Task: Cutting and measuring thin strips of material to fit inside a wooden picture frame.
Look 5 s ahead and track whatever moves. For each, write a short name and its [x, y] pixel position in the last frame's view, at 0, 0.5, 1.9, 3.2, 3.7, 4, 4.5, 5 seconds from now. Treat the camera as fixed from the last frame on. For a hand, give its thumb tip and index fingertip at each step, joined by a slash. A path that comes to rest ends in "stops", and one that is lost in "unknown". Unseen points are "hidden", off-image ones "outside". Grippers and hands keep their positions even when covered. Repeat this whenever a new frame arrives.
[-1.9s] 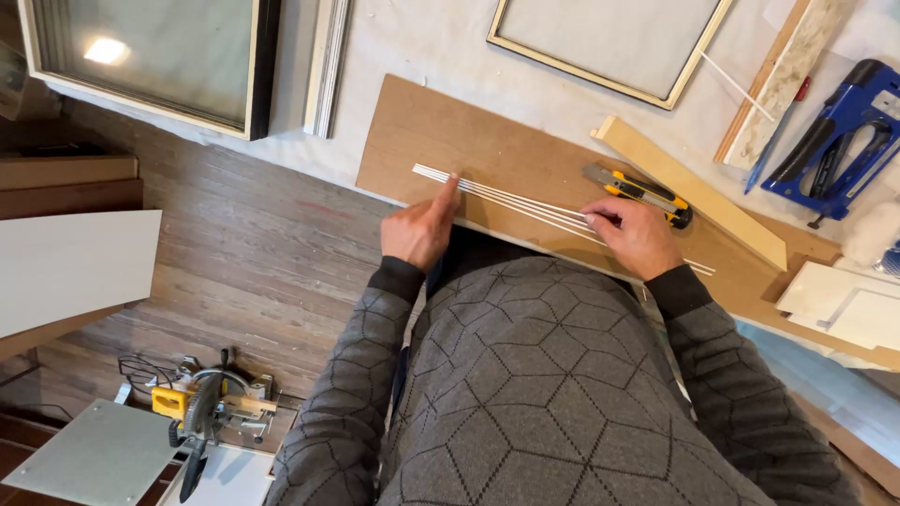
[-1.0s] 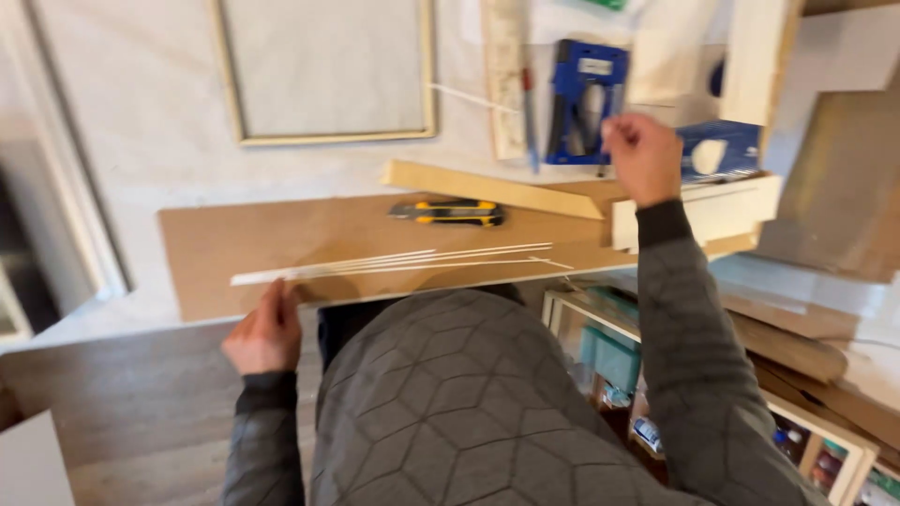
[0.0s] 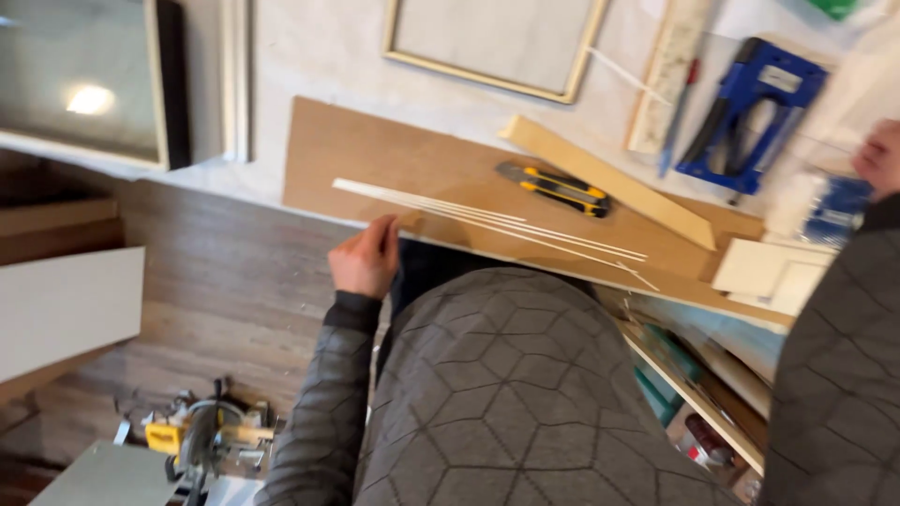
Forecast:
long thin white strip: hidden hidden hidden hidden hidden [848, 123] [833, 145] [879, 135]
left hand: [393, 220]/[390, 219] [390, 229]/[385, 229] [393, 218]/[380, 189] [388, 215]/[375, 187] [376, 217]/[361, 188] [382, 217]/[365, 188] [385, 217]/[370, 187] [372, 223]/[356, 203]

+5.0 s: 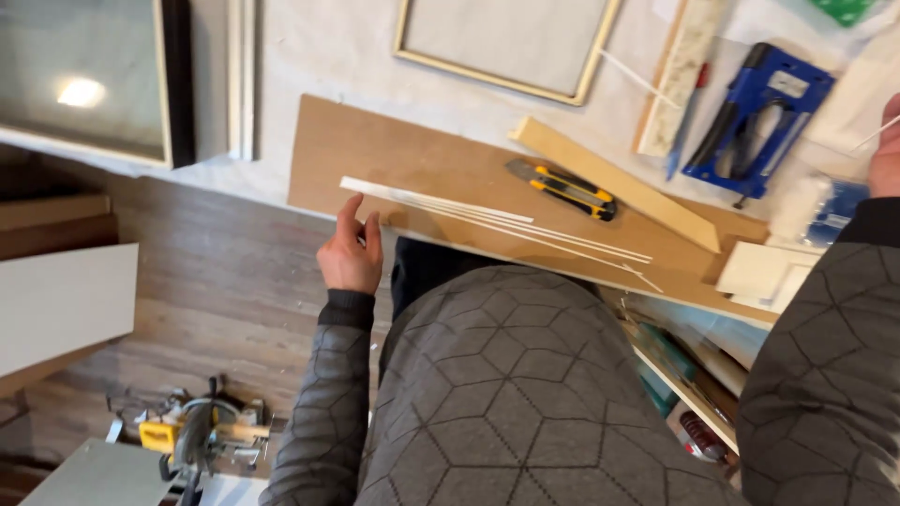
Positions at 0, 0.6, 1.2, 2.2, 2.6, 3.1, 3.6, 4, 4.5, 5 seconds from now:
long thin white strip: [880, 132] [762, 76] [485, 203] [488, 224] [486, 227] [485, 225] [499, 224] stops
short white strip offcut: [643, 278] [643, 278] hidden hidden hidden hidden [651, 264] [654, 260] [712, 252] [708, 256]
right hand: outside/[893, 106] [759, 110]/[761, 98] [622, 255]/[619, 248] [603, 270]/[602, 263] [601, 272]/[601, 264] [602, 271]/[602, 263] [636, 268]/[652, 264] [639, 264]/[659, 263] [704, 275]/[710, 274] [712, 147]/[729, 140]

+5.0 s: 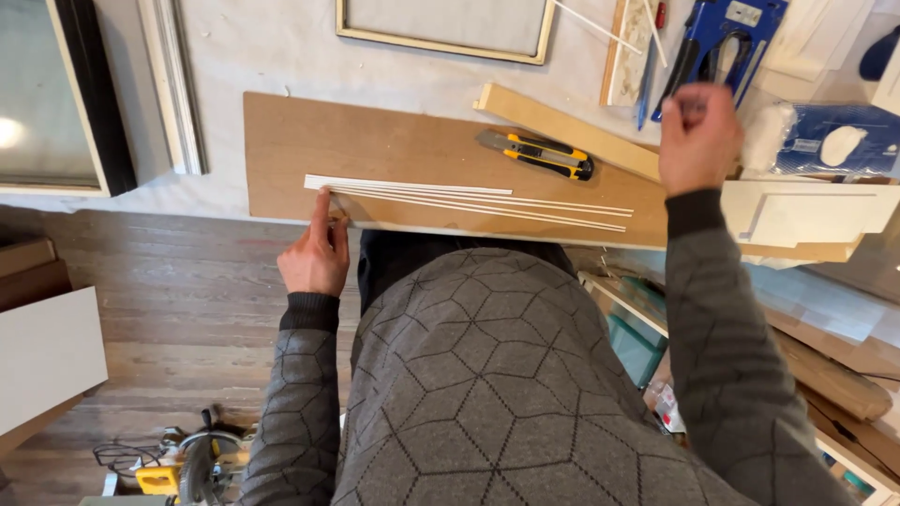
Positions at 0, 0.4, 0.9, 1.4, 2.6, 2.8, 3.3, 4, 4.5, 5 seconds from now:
long thin white strip: [655, 32] [657, 21] [497, 165] [465, 218] [465, 223] [463, 220] [472, 217] [453, 211] hidden hidden
left hand: [342, 219]/[322, 186] [342, 222]/[319, 199] [336, 228]/[320, 211] [333, 227]/[319, 214] [336, 220]/[318, 197] [334, 219]/[318, 196] [354, 222]/[354, 199] [346, 206]/[341, 183] [310, 204]/[318, 187] [306, 200]/[315, 186]
right hand: [669, 104]/[685, 96] [664, 66]/[679, 54] [615, 222]/[611, 217] [618, 256]/[614, 248] [616, 253]/[616, 245] [615, 247]/[621, 239] [605, 243]/[627, 237] [545, 230]/[564, 217] [472, 218]/[472, 201] [471, 209]/[470, 202]

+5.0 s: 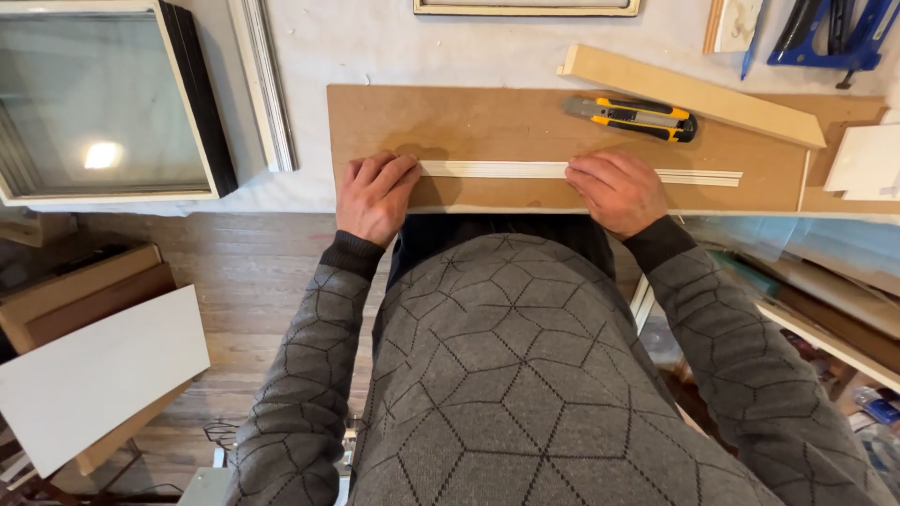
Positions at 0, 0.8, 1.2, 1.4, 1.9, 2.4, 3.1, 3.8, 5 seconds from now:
long thin white strip: hidden hidden outside outside outside [458, 188] [543, 182] [553, 176] [558, 170]
left hand: [406, 181]/[415, 167] [417, 172]/[425, 159] [473, 165]/[477, 157] [489, 168]/[493, 158] [516, 175]/[522, 161] [422, 203]/[413, 174] [403, 194]/[396, 187] [408, 196]/[397, 166] [408, 194]/[399, 165]
right hand: [571, 180]/[571, 172] [753, 76]/[756, 75] outside outside outside [634, 227]/[626, 221] [719, 205]/[711, 200] [727, 196]/[725, 187] [733, 180]/[742, 175]

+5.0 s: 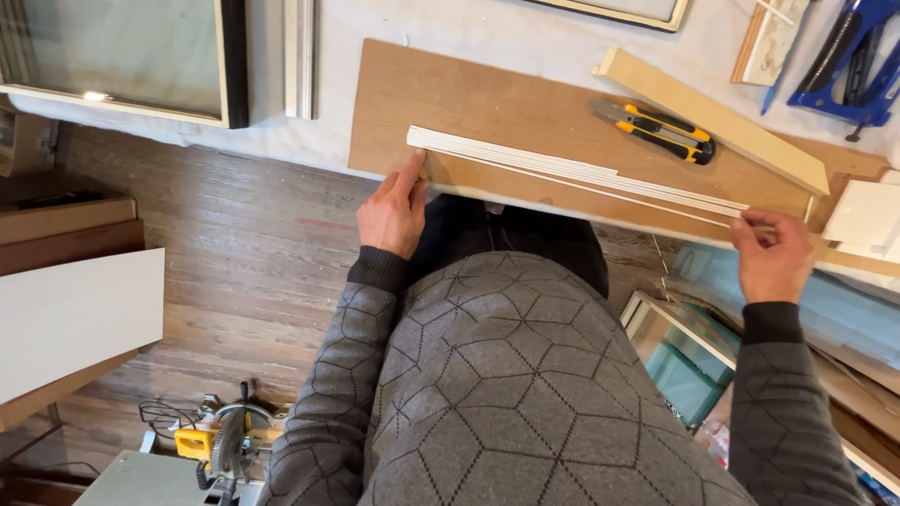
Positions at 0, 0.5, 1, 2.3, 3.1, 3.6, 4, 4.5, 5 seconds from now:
medium-length thin white strip: hidden hidden hidden hidden hidden hidden hidden [505, 155] [562, 91]
left hand: [423, 182]/[420, 150] [414, 170]/[397, 139] [413, 167]/[396, 132] [415, 165]/[413, 132] [414, 166]/[412, 132] [414, 165]/[412, 132] [414, 167]/[407, 129] [414, 169]/[401, 129] [451, 166]/[456, 149]
right hand: [736, 223]/[746, 219] [612, 207]/[637, 177] [602, 198]/[622, 172] [602, 197]/[619, 177] [603, 196]/[618, 181] [603, 195]/[618, 179] [591, 179]/[599, 173] [591, 171]/[596, 174] [588, 178]/[590, 176]

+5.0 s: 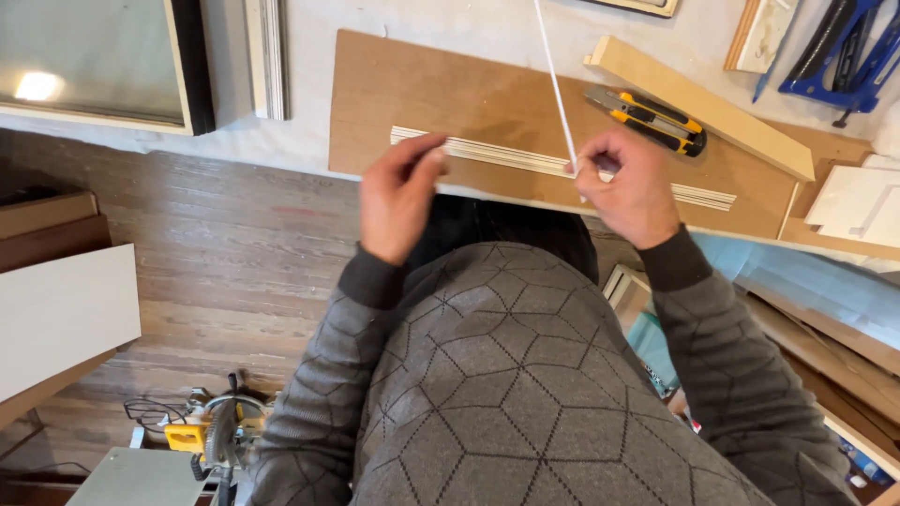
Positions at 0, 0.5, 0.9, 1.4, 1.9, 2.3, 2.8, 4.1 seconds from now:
medium-length thin white strip: [553, 73] [538, 123] [609, 107] [619, 134] [596, 148] [595, 146] [607, 144] [688, 150]
left hand: [437, 155]/[442, 137] [517, 175]/[513, 173] [511, 195]/[509, 199] [475, 189]/[482, 184] [436, 155]/[442, 154] [424, 142]/[441, 145] [448, 143]/[455, 152] [522, 147]/[523, 145]
right hand: [580, 166]/[582, 164] [542, 170]/[542, 160] [565, 144]/[549, 151] [602, 143]/[584, 140] [618, 146]/[600, 141] [625, 146]/[606, 138] [631, 144]/[612, 136] [685, 155]/[678, 141]

